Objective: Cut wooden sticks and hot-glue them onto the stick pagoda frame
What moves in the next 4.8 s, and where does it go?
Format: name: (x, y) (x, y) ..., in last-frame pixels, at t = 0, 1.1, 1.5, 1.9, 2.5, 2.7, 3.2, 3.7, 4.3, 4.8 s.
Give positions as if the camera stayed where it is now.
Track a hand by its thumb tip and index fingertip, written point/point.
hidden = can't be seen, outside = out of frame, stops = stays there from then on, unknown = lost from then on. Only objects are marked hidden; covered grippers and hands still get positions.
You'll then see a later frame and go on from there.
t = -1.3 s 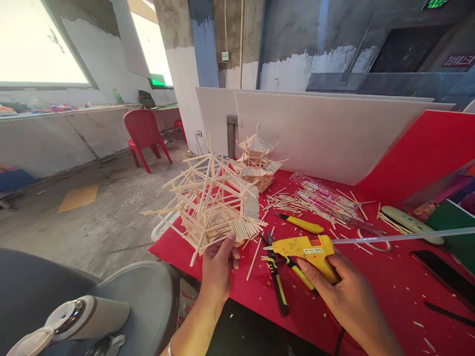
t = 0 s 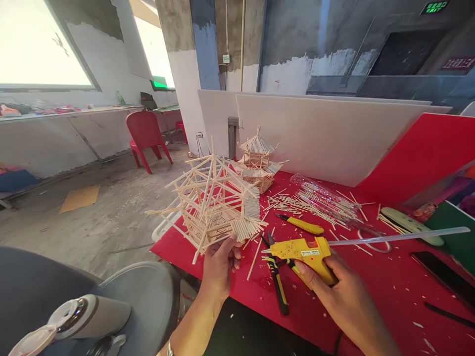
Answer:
yellow hot glue gun: (306, 253) (362, 261) (362, 267) stops
black and yellow wire-stripper pliers: (275, 269) (275, 269) (275, 269) (278, 255) (345, 260) (337, 263) (326, 297) (383, 263) (288, 247) (280, 250)
long wooden stick: hidden hidden hidden hidden (259, 289) (246, 283) (281, 292) (307, 293) (261, 280) (262, 266)
left hand: (237, 233)/(240, 247) (267, 268)/(263, 281) (254, 258)/(253, 261) (252, 257)/(253, 255) (263, 276)/(263, 292) (248, 263)/(248, 265) (285, 276)/(290, 296) (315, 287)/(315, 305) (273, 260)/(270, 276) (262, 275)/(264, 284)
right hand: (300, 264)/(304, 261) (359, 265)/(360, 277) (321, 273)/(319, 258) (283, 284)/(291, 253) (376, 299)/(311, 256) (335, 279)/(298, 255) (367, 344)/(308, 324) (421, 283)/(359, 256) (288, 260)/(289, 245) outside

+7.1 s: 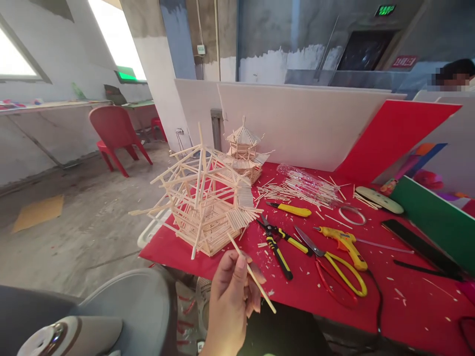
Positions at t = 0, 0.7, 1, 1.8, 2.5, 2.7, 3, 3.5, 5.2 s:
black and yellow wire-stripper pliers: (272, 234) (272, 234) (272, 234) (272, 234) (272, 234) (272, 234) (272, 234) (272, 234) (307, 258)
long wooden stick: (252, 274) (242, 274) (248, 268) (240, 258) (241, 253) (241, 254) (241, 254) (240, 254) (270, 249)
left hand: (246, 257)/(249, 267) (234, 254)/(236, 261) (240, 249)/(242, 254) (236, 235)/(236, 242) (233, 230)/(233, 238) (235, 231)/(234, 237) (236, 233)/(234, 239) (236, 233)/(234, 238) (277, 240)/(273, 243)

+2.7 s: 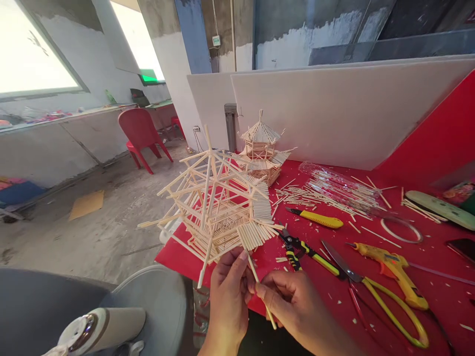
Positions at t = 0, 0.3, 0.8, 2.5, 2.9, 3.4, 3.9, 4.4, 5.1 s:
black and yellow wire-stripper pliers: (294, 246) (294, 246) (294, 246) (344, 289) (325, 295) (339, 304) (336, 305) (339, 309) (364, 315)
long wooden stick: (257, 278) (257, 278) (256, 278) (292, 275) (304, 276) (313, 286) (322, 288) (312, 281) (286, 251)
left hand: (249, 250)/(249, 255) (251, 254)/(248, 258) (250, 253)/(249, 257) (301, 265)/(296, 265) (311, 277)/(308, 289) (322, 288)/(321, 291) (330, 292)/(324, 317) (322, 284)/(312, 306) (292, 249)/(288, 239)
right hand: (254, 286)/(255, 304) (255, 286)/(251, 302) (256, 286)/(253, 305) (370, 355)/(325, 296) (359, 350)/(325, 275) outside/(329, 283) outside/(330, 286) outside/(329, 287) outside/(331, 322)

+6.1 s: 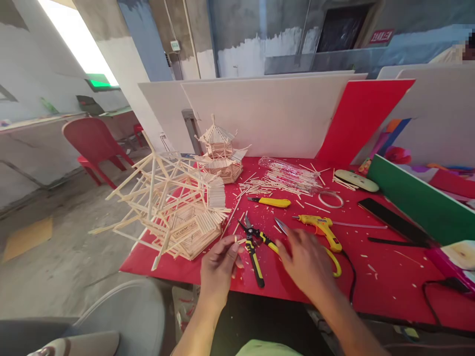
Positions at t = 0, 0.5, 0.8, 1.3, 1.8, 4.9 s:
scissors with red and yellow handles: (286, 231) (295, 244) (270, 263) (263, 265) (266, 265) (248, 273)
short cut piece of wooden stick: (236, 239) (238, 245) (234, 251) hidden hidden (194, 234)
left hand: (239, 244)/(237, 239) (239, 250)/(239, 245) (239, 254)/(243, 254) (235, 253)/(245, 254) (238, 252)/(246, 256) (197, 235)/(196, 240)
right hand: (282, 245)/(287, 231) (307, 259)/(301, 234) (273, 285)/(271, 245) (264, 287)/(256, 250) (266, 290)/(259, 254) unknown

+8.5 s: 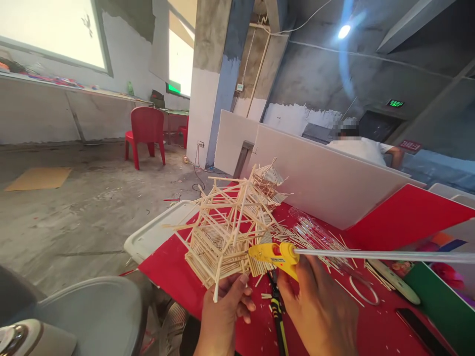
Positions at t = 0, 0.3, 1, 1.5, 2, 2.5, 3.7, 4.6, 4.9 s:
yellow hot glue gun: (278, 256) (278, 258) (285, 265) (286, 273) (286, 273) (287, 273) (305, 272) (300, 270) (300, 270)
short cut piece of wooden stick: (245, 268) (244, 269) (244, 270) (245, 270) (246, 267) (247, 266) (251, 257) stops
left hand: (250, 275)/(247, 279) (249, 276)/(246, 280) (248, 276)/(246, 282) (250, 276)/(247, 281) (252, 276)/(248, 281) (251, 275)/(249, 280) (255, 261)/(250, 279) (253, 257)/(249, 273) (254, 256)/(248, 267)
right hand: (289, 267)/(292, 256) (288, 269)/(294, 256) (295, 274)/(300, 262) (303, 287)/(301, 267) (300, 286)/(300, 269) (300, 284)/(302, 272) (306, 292)/(315, 271) (301, 288)/(308, 269) (300, 288)/(306, 268)

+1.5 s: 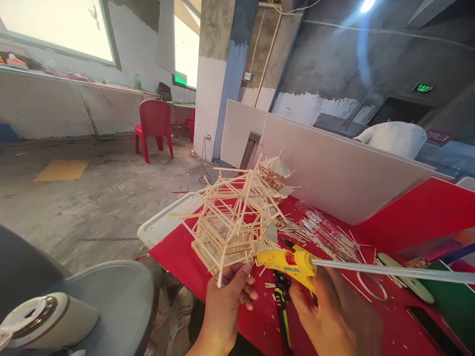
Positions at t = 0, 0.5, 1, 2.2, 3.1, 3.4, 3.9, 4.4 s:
yellow hot glue gun: (289, 263) (290, 263) (290, 263) (309, 263) (304, 261) stops
short cut piece of wooden stick: (249, 258) (249, 256) (250, 255) (254, 247) stops
left hand: (253, 265)/(250, 269) (254, 264)/(251, 269) (254, 263)/(252, 268) (258, 250)/(253, 267) (256, 247)/(253, 261) (257, 245)/(251, 256) (258, 245)/(252, 255) (257, 246)/(252, 260)
right hand: (306, 277)/(305, 258) (303, 276)/(305, 260) (304, 275)/(306, 262) (309, 282)/(319, 262) (304, 278)/(312, 260) (303, 278)/(310, 259) (303, 278)/(311, 259) (305, 278)/(310, 263)

